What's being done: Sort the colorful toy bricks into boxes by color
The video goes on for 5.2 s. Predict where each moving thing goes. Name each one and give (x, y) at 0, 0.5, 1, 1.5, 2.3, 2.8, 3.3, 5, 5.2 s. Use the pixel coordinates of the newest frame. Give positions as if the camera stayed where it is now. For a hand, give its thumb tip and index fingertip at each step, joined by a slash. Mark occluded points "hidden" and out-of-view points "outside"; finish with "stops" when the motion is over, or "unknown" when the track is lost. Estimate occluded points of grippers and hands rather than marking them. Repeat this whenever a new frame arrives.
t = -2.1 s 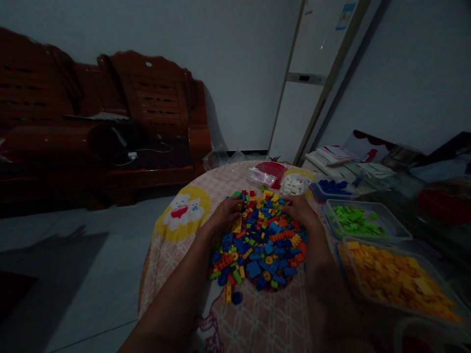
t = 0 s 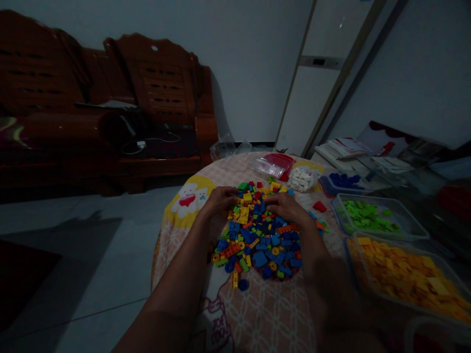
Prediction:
yellow brick: (247, 197) (245, 196) (238, 193) stops
right hand: (268, 208)/(261, 206) (276, 203)/(268, 200) (264, 205)/(257, 206) (261, 205)/(254, 205) (265, 206)/(258, 209) (265, 211)/(259, 211) (255, 217)/(246, 218) (324, 190)/(330, 184) (338, 186)/(348, 180)

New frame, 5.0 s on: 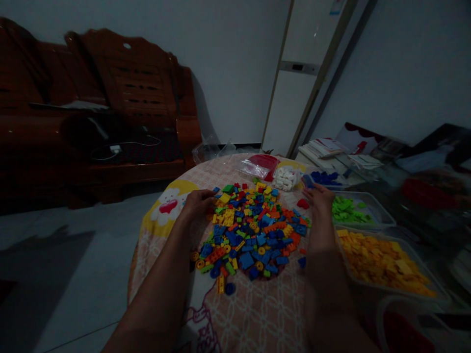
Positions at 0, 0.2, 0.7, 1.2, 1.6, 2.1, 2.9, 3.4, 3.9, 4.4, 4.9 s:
right hand: (306, 188)/(311, 182) (318, 184)/(327, 177) (277, 202)/(277, 202) (250, 229)/(245, 223) (248, 218)/(245, 218) (245, 228)/(244, 227) (312, 182)/(320, 175) (272, 193)/(271, 192) (235, 232)/(237, 230) (249, 215)/(248, 220) (266, 201)/(264, 199)

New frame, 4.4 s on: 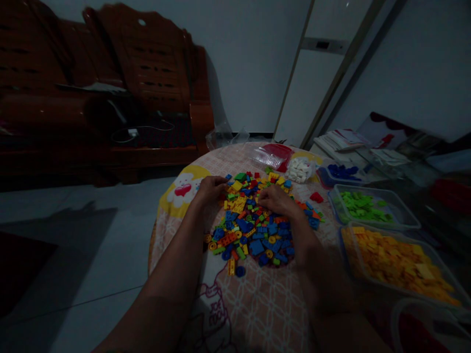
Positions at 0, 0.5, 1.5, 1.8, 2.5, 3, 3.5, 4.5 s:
small dark blue brick: hidden hidden hidden (252, 208) (264, 191) (336, 176) hidden hidden
right hand: (260, 203)/(260, 208) (279, 191)/(277, 189) (272, 202)/(270, 203) (258, 218)/(250, 216) (265, 195)/(262, 194) (336, 173)/(343, 168) (301, 179)/(300, 175) (267, 200)/(265, 202)

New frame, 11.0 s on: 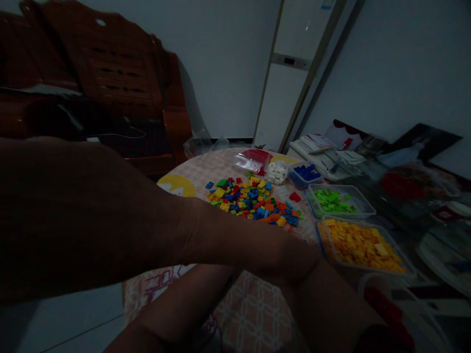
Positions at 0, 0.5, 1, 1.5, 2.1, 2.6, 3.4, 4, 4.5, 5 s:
small blue brick: hidden (306, 244) (302, 243) (293, 220) (284, 195) hidden hidden hidden hidden hidden

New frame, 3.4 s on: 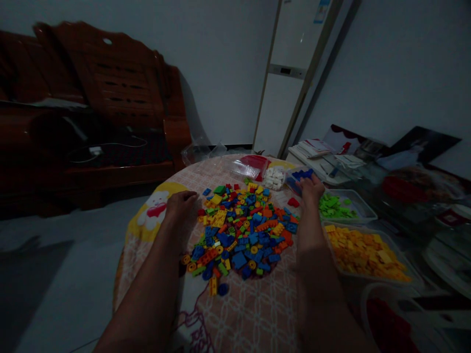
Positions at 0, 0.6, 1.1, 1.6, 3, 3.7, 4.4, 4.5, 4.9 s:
small dark blue brick: hidden hidden hidden hidden hidden hidden (250, 205) (251, 203) (265, 195)
right hand: (299, 182)/(304, 175) (273, 197)/(271, 198) (260, 206)/(256, 204) (267, 200)/(264, 200) (288, 183)/(288, 180) (261, 200)/(259, 196) (249, 205)/(252, 205) (250, 205)/(251, 206) (262, 194)/(268, 195)

